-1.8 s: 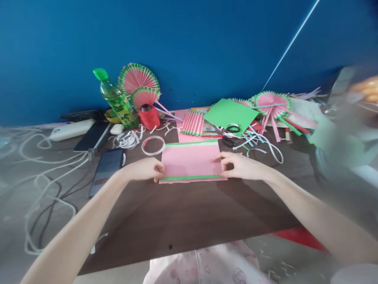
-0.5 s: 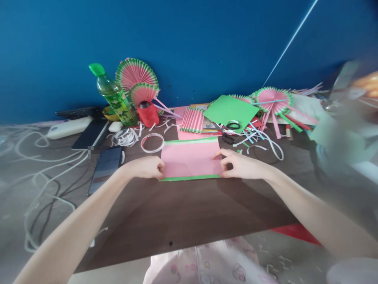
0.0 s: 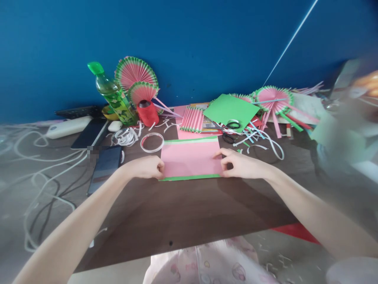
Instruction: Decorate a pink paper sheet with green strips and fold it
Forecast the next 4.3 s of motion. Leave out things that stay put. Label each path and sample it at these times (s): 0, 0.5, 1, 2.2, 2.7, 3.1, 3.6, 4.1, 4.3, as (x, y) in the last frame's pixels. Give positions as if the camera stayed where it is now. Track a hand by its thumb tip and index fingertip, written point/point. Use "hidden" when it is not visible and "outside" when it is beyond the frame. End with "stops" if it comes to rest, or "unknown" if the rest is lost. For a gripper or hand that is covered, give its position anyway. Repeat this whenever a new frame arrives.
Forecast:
green paper strip: (191, 177) (191, 177) (191, 177) (192, 177) (192, 176) (193, 176) (193, 177) (177, 178) (177, 178)
left hand: (162, 178)/(159, 179) (161, 177)/(158, 179) (161, 177)/(157, 178) (164, 176)/(172, 172) (178, 197)/(188, 178) (179, 197)/(188, 178) (184, 195)/(189, 176) (207, 195)/(214, 175) (208, 196)/(213, 176)

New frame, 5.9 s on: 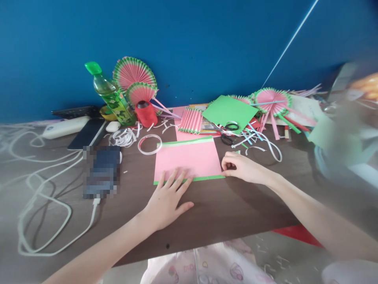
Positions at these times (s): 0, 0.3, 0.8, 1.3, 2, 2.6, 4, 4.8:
green paper strip: (196, 178) (207, 178) (173, 182) (173, 182) (171, 184) (194, 180) (187, 179) (187, 179)
left hand: (192, 203)/(193, 177) (203, 193)/(205, 175) (215, 190)/(222, 177) (213, 189)/(221, 177) (216, 190)/(223, 176) (188, 172)/(193, 163) (174, 115)/(181, 119) (159, 119)/(164, 123)
right hand: (223, 173)/(228, 173) (227, 174)/(228, 176) (226, 174)/(227, 176) (228, 174)/(228, 178) (244, 151)/(238, 151) (204, 172)/(199, 155) (135, 200)/(139, 196) (234, 124)/(225, 123)

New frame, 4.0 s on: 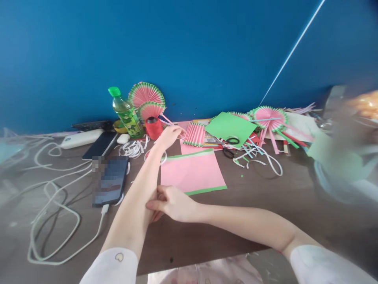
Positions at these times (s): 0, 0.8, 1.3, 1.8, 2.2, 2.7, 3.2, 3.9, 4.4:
pale green paper sheet: (326, 151) (326, 151) (326, 151) (326, 151) (328, 153) (197, 120) (179, 137) (180, 133) (170, 122)
black-handled scissors: (227, 146) (227, 146) (227, 146) (227, 146) (227, 146) (227, 146) (226, 143) (223, 142) (225, 136)
left hand: (181, 130)/(186, 133) (168, 134)/(172, 138) (167, 135)/(172, 137) (163, 134)/(167, 137) (164, 134)/(169, 136) (187, 132)/(191, 132) (172, 142)/(172, 135) (169, 140)/(167, 129) (161, 133)/(160, 126)
right hand: (146, 208)/(149, 205) (235, 139)/(227, 138) (223, 135)/(221, 130) (272, 135)/(270, 124) (306, 137)/(311, 127) (205, 148)/(189, 142) (229, 144)/(226, 136) (228, 148)/(222, 140) (231, 141)/(224, 134)

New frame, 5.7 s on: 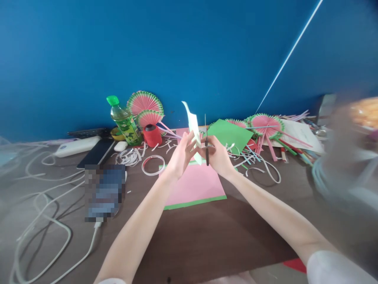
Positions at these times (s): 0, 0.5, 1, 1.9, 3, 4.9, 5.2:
pale green paper sheet: (193, 129) (190, 141) (158, 124) (165, 131) (165, 132) (181, 147) (181, 148)
black-handled scissors: (206, 142) (219, 135) (207, 151) (205, 149) stops
right hand: (197, 151)/(201, 143) (209, 144)/(212, 141) (202, 160)/(205, 158) (199, 159)/(203, 159) (199, 158)/(204, 160) (199, 153)/(211, 156) (199, 154)/(209, 157)

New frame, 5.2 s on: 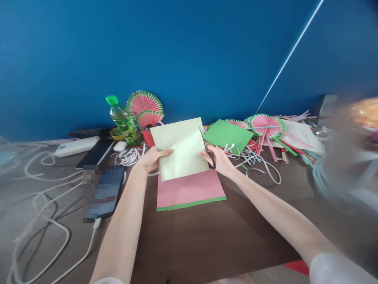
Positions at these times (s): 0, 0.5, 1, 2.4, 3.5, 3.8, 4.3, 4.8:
pale green paper sheet: (180, 148) (185, 156) (185, 157) (181, 138) (160, 129) (157, 127) (168, 131) (168, 131)
black-handled scissors: (207, 148) (209, 146) (209, 147) (206, 155) (204, 153) (203, 155) (205, 151) (204, 150)
left hand: (174, 152)/(174, 147) (178, 157)/(178, 150) (177, 157)/(177, 152) (186, 138)/(188, 138) (154, 137)/(153, 134) (152, 135)/(149, 133) (160, 138)/(159, 136) (159, 138)/(158, 136)
right hand: (199, 154)/(209, 157) (201, 148)/(213, 155) (201, 149)/(213, 156) (202, 155)/(199, 153) (197, 160)/(201, 164) (198, 164)/(201, 167) (197, 157)/(200, 161) (197, 158)/(203, 163)

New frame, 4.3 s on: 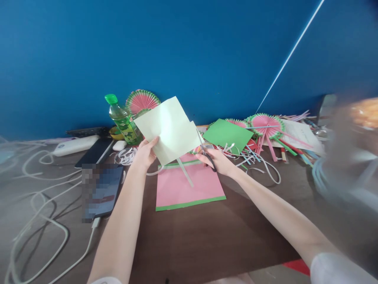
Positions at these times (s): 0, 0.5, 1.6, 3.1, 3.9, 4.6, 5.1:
pale green paper sheet: (168, 130) (168, 131) (168, 130) (162, 135) (173, 148) (175, 150) (176, 150)
black-handled scissors: (205, 150) (204, 149) (205, 149) (207, 155) (209, 165) stops
left hand: (159, 137)/(158, 135) (159, 137)/(158, 135) (159, 138)/(158, 135) (156, 141)/(152, 135) (164, 147)/(164, 142) stops
right hand: (197, 157)/(200, 160) (197, 158)/(202, 163) (196, 157)/(204, 163) (201, 161)/(208, 169) (211, 173)/(210, 178) (207, 173)/(213, 178) (207, 178)/(217, 178)

